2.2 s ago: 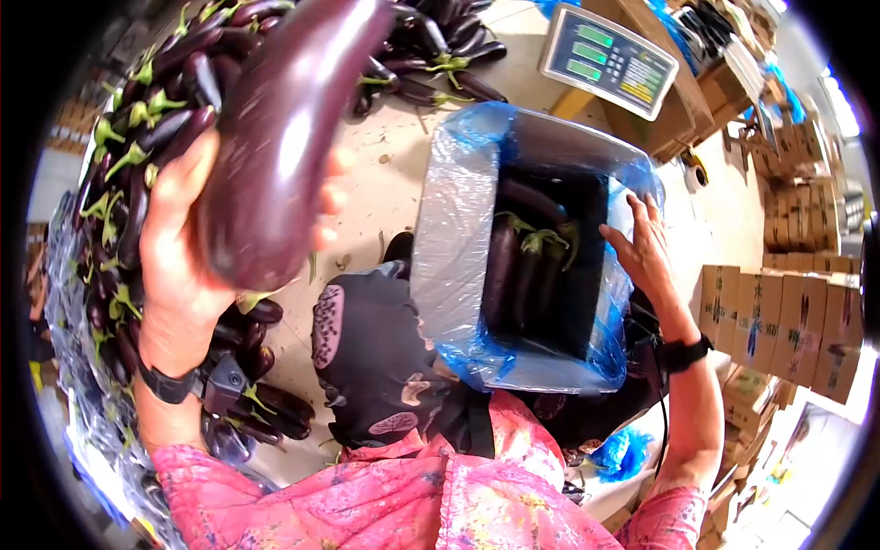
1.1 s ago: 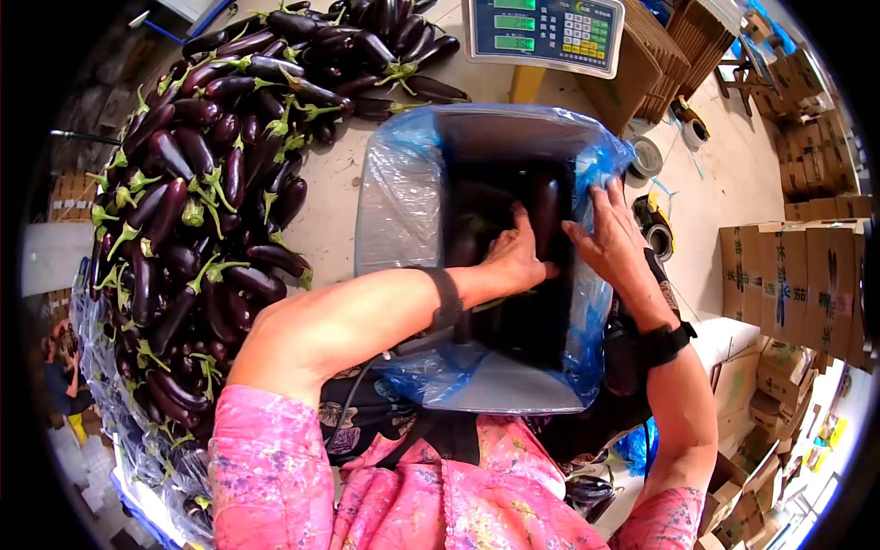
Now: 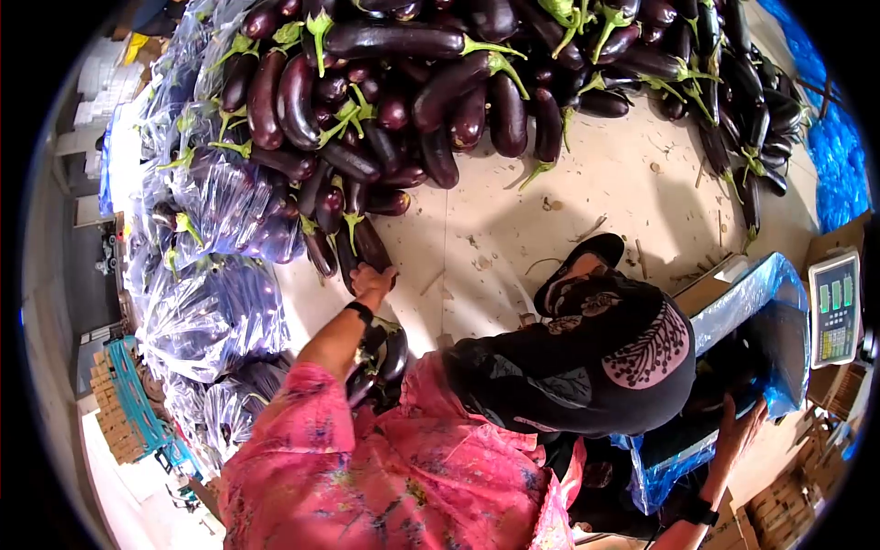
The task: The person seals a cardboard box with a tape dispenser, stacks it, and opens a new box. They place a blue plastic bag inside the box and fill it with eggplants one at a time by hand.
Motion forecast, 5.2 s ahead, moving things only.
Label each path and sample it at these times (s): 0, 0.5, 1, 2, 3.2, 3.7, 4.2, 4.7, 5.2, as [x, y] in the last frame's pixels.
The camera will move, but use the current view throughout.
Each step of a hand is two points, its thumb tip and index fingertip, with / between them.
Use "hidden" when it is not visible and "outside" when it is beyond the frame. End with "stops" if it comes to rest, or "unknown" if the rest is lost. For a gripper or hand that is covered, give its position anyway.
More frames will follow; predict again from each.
slightly curved purple eggplant: [370, 247] [471, 251] [486, 221] [381, 388] stops
large thick purple eggplant: [345, 258] [345, 258] [345, 258] [354, 251] [823, 423] [791, 429] [739, 395] [738, 392] [815, 470]
left hand: [392, 270]/[361, 269] [443, 255]/[466, 260] [477, 284]/[523, 246] [372, 266]/[348, 268] [822, 439]/[811, 385] [791, 429]/[791, 385] [749, 405]/[742, 354] [748, 401]/[739, 353] [811, 464]/[828, 422]
right hand: [732, 396]/[763, 393] [762, 419]/[781, 405] [721, 405]/[735, 385] [688, 402]/[692, 387] [753, 425]/[784, 396] [705, 435]/[725, 409] [710, 421]/[731, 401] [668, 448]/[664, 445] [695, 443]/[672, 418]

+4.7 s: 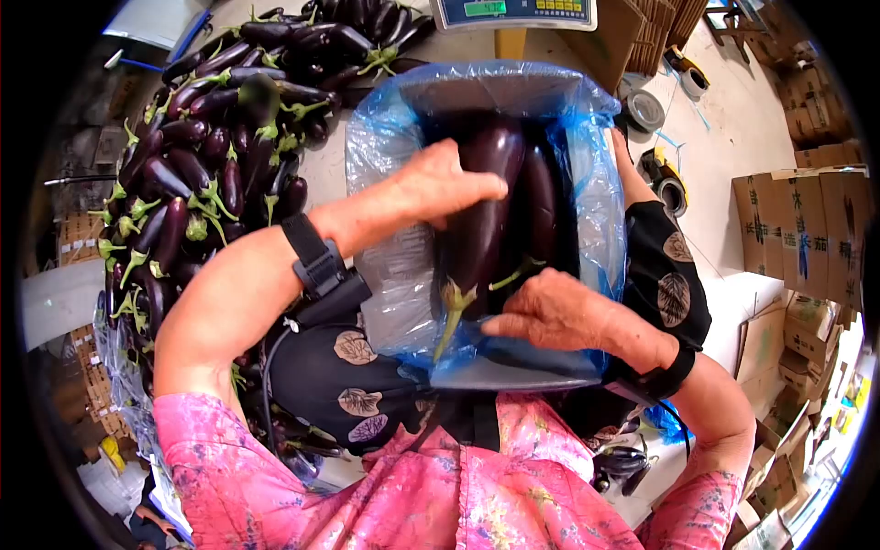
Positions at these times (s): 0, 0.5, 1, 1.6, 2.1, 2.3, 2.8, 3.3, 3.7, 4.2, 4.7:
large thick purple eggplant: [481, 206] [411, 128] [490, 206] [493, 198] [493, 195] [453, 208] stops
purple eggplant with scarred tip: hidden hidden hidden hidden hidden hidden [311, 448] [325, 445] [313, 427] [203, 385] [197, 328]
left hand: [505, 189]/[464, 179] [469, 112]/[439, 61] [510, 199]/[490, 167] [508, 209]/[456, 171] [502, 188]/[463, 144] [417, 129]/[432, 126] [310, 432]/[310, 438] [324, 434]/[318, 447] [315, 427]/[326, 413] [194, 393]/[209, 351] [164, 325]/[197, 301]
right hand: [494, 331]/[520, 319] [425, 333]/[418, 332] [509, 328]/[512, 326] [527, 285]/[527, 279] [532, 225]/[526, 215] [529, 236]/[521, 207] [515, 224]/[514, 203] [519, 221]/[512, 202] [510, 216]/[507, 197] [479, 288]/[478, 265] [445, 319]/[445, 296]

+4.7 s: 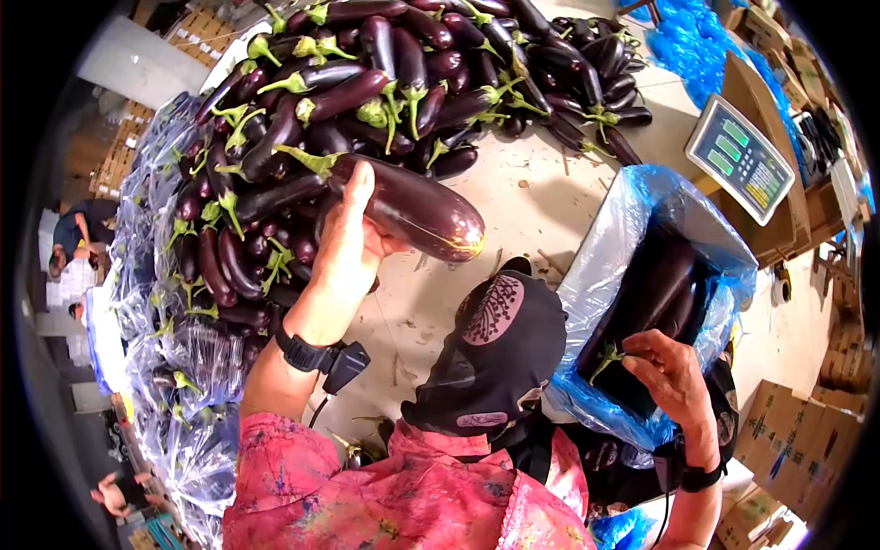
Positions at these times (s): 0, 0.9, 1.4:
purple eggplant with scarred tip: [406, 206] [346, 423] [363, 391]
left hand: [355, 165]/[395, 178] [314, 368]/[290, 357] [356, 403]/[356, 379]
right hand: [630, 362]/[631, 345] [604, 344]/[607, 336] [622, 353]/[625, 343]

